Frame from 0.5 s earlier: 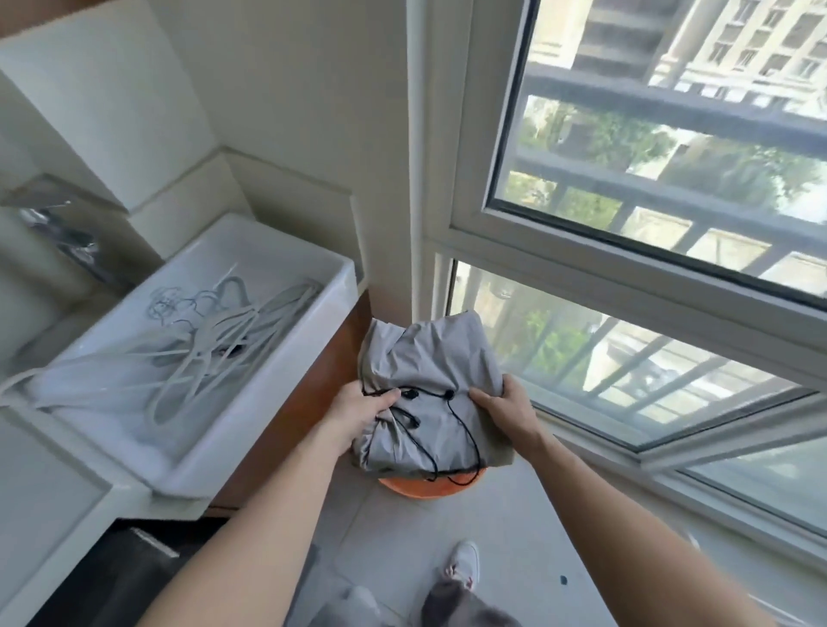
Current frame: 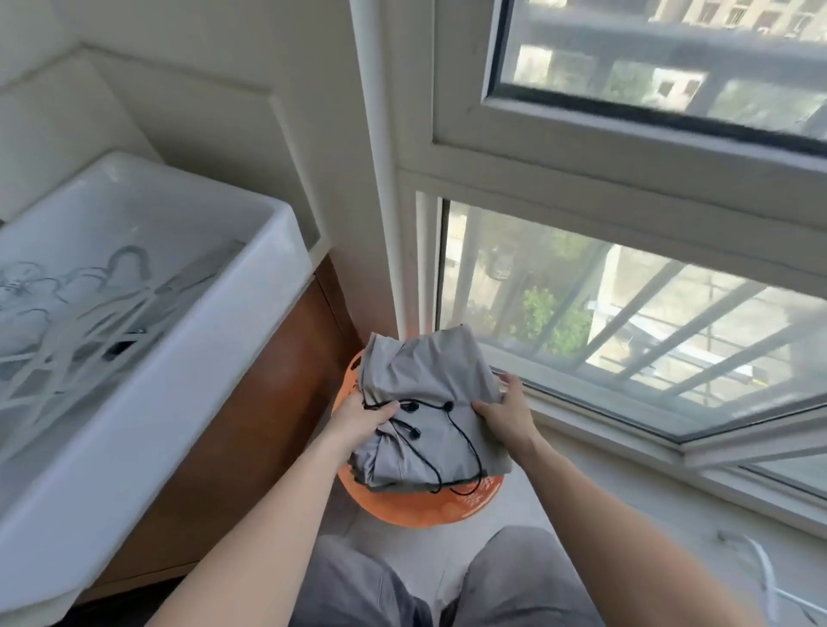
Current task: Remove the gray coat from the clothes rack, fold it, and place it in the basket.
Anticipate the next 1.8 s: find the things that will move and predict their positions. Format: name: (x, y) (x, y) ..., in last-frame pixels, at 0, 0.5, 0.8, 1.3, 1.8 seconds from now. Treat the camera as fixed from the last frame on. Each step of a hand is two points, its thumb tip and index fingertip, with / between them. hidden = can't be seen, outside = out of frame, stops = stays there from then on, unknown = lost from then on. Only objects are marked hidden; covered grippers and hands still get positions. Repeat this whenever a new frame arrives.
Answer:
folded gray coat with black drawstrings: (429, 408) (420, 419) (419, 421) stops
left hand: (401, 405)/(396, 398) (406, 413)/(395, 402) (407, 414)/(385, 401) (416, 448)/(409, 400) (414, 433)/(410, 399)
right hand: (471, 403)/(493, 377) (452, 412)/(455, 388) (451, 411)/(460, 388) (417, 420)/(424, 390) (421, 404)/(426, 395)

